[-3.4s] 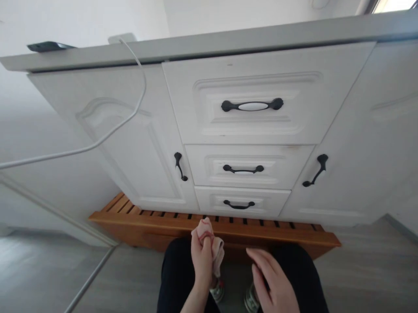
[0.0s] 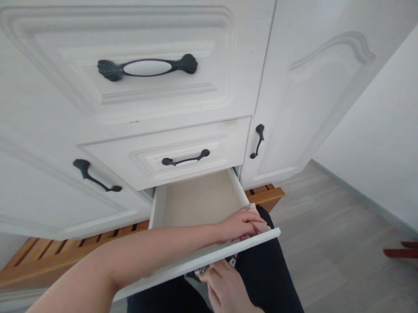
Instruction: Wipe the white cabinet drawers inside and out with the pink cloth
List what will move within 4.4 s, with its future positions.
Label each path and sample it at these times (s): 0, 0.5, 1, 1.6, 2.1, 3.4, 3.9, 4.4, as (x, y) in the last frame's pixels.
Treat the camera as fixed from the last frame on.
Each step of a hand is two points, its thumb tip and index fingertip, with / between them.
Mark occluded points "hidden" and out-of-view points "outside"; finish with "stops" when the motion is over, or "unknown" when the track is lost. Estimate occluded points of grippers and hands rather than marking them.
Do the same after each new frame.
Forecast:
pink cloth: (257, 223) (253, 223) (248, 222) (199, 201) (168, 188) hidden (182, 243) (189, 184)
white drawer with black handle: (204, 256) (207, 249) (203, 260) (209, 247) (206, 244) (206, 244) (208, 243) (204, 242)
right hand: (213, 290)/(202, 284) (204, 285)/(199, 282) (207, 289)/(200, 285) (200, 283)/(200, 282) (215, 287)/(198, 285) (214, 285)/(198, 284) (215, 286)/(198, 285) (214, 282)/(198, 282)

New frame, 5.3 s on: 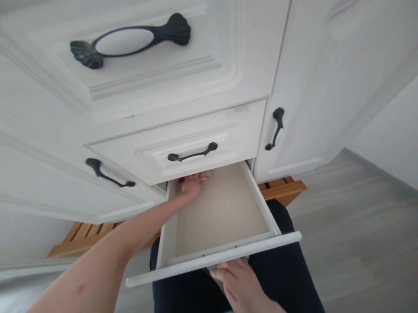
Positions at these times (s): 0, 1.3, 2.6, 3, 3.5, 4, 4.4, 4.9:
pink cloth: (185, 180) (250, 222) (177, 249) (131, 262) (141, 259) (301, 251) (238, 259) (136, 286)
white drawer with black handle: (217, 242) (221, 250) (223, 241) (225, 240) (219, 242) (218, 253) (220, 219) (222, 240)
left hand: (201, 179)/(199, 172) (264, 228)/(269, 225) (197, 246)/(188, 248) (151, 241)/(154, 254) (150, 238)/(159, 243) (316, 250)/(319, 255) (233, 284)/(240, 251) (130, 304)/(146, 281)
right hand: (223, 280)/(211, 276) (229, 280)/(213, 278) (230, 276)/(212, 278) (229, 274)/(212, 276) (227, 275)/(211, 278) (230, 276)/(213, 276) (229, 276)/(214, 274) (227, 274)/(211, 275)

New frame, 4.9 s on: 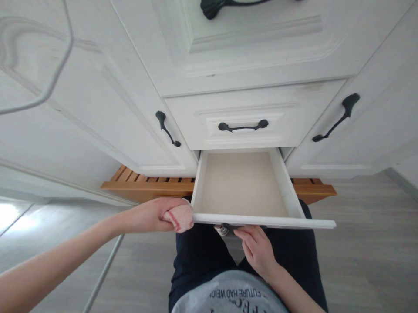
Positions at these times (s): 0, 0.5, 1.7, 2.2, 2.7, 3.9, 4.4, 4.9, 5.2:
pink cloth: (180, 217) (203, 228) (273, 171) (267, 154) (209, 159) (241, 164) (259, 167) (201, 171) (201, 163)
white drawer with black handle: (248, 209) (244, 206) (239, 164) stops
left hand: (178, 227)/(187, 218) (203, 235)/(198, 219) (273, 177)/(284, 175) (271, 170)/(281, 167) (210, 164)/(214, 154) (248, 169)/(243, 158) (267, 175)/(273, 170) (205, 174)/(210, 169) (209, 164)/(195, 155)
right hand: (247, 237)/(234, 233) (259, 248)/(252, 234) unknown

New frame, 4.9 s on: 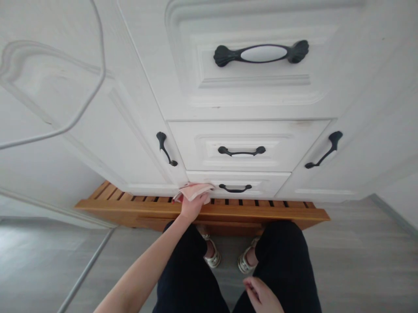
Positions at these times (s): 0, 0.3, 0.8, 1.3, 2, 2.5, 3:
pink cloth: (196, 191) (197, 183) hidden hidden (242, 261) (273, 288) (278, 283)
left hand: (200, 196)/(205, 190) (204, 184)/(190, 175) unknown
right hand: (247, 289)/(243, 288) (248, 287)/(243, 287) (248, 288)/(243, 287) (253, 291)/(246, 285) (245, 271)/(246, 252) (280, 266)/(283, 266) (302, 249)/(289, 244)

